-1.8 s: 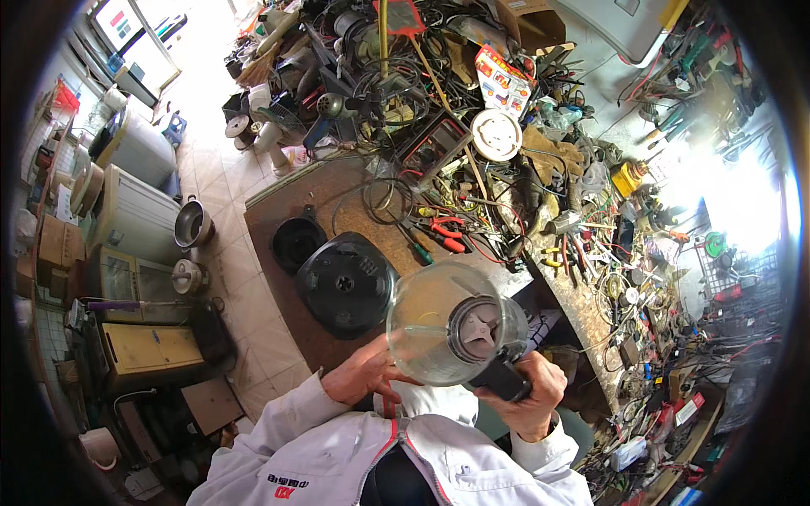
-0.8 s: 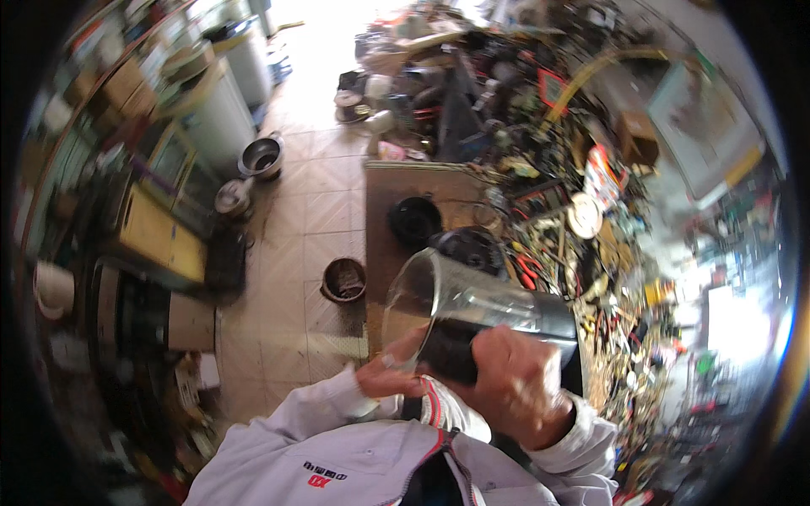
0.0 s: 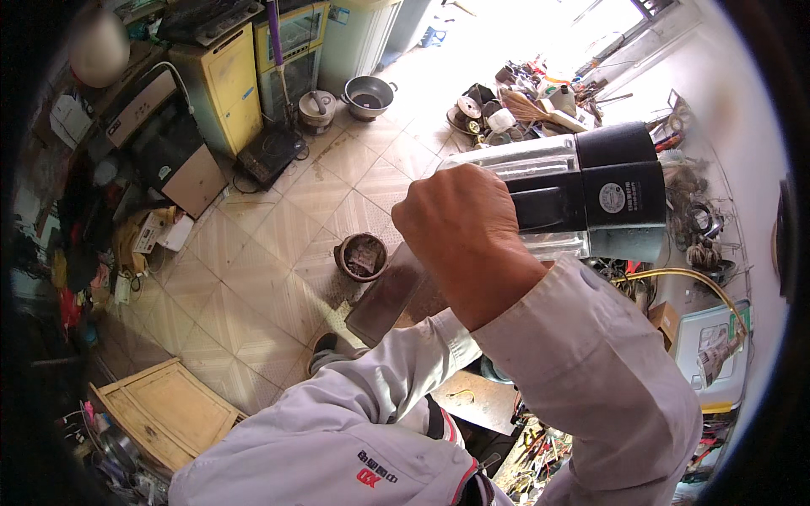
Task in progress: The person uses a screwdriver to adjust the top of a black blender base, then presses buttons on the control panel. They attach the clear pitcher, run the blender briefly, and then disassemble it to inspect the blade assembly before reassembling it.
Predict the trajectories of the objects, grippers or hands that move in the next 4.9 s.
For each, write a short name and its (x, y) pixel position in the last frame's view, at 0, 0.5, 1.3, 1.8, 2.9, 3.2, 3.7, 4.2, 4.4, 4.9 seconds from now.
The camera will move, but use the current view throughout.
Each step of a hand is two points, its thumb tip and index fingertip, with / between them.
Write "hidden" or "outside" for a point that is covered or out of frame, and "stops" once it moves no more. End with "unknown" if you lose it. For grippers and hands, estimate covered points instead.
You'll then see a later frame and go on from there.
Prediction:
clear blender pitcher with black handle: (551, 196) (550, 212) (475, 306) (456, 281) (442, 308) (442, 310) (420, 346) (412, 351) (408, 347) (404, 344)
right hand: (427, 227)/(428, 223) (448, 236)/(455, 241) (477, 387)/(480, 388) (421, 337)/(414, 319) (398, 317)/(393, 296) (400, 322)/(395, 301) (389, 350)/(389, 329) (371, 352)/(372, 332) (365, 348)/(366, 328) (358, 348)/(357, 329)

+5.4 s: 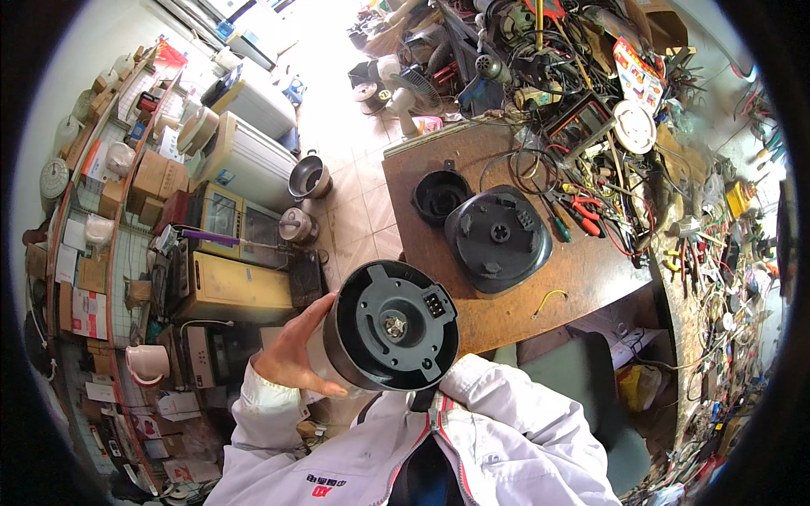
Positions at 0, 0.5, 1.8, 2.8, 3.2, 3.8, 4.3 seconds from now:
clear blender pitcher with black handle: (386, 331) (382, 326) (429, 256) (512, 215) (495, 225) (478, 239) (483, 222)
left hand: (344, 399)/(336, 293) (339, 394)/(335, 291) (414, 348)/(380, 234) (526, 301)/(449, 209) (508, 312)/(426, 222) (495, 297)/(421, 223) (503, 286)/(431, 211)
right hand: (380, 357)/(368, 344) (384, 346)/(374, 333) (605, 258)/(564, 191) (646, 160)/(590, 144) (598, 148)/(563, 153) (573, 175)/(549, 163) (576, 156)/(553, 159)

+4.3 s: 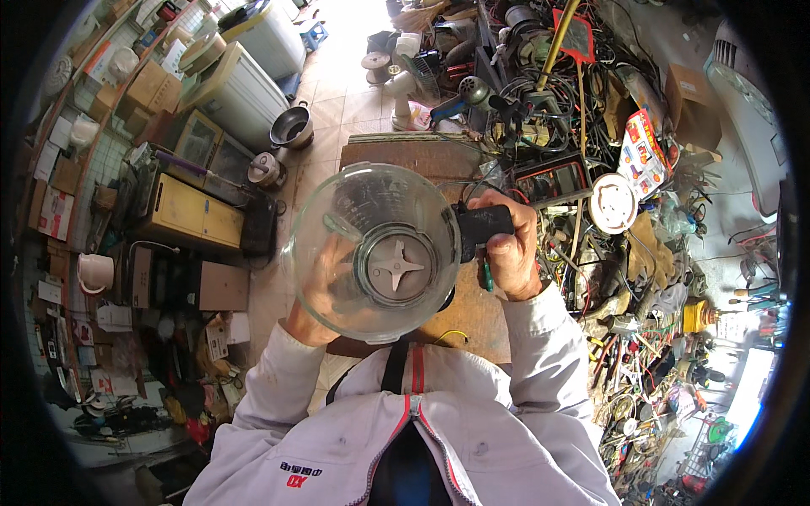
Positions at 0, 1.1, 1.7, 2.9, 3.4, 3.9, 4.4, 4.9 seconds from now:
clear blender pitcher with black handle: (383, 257) (394, 238) stops
left hand: (381, 322)/(337, 230) (326, 369)/(325, 375) (340, 387)/(334, 382) (328, 267)/(335, 260) (357, 257)/(360, 249) stops
right hand: (480, 244)/(472, 226) (551, 219)/(513, 199) (460, 305)/(465, 306) (476, 266)/(487, 241) (435, 292)/(459, 250) stops

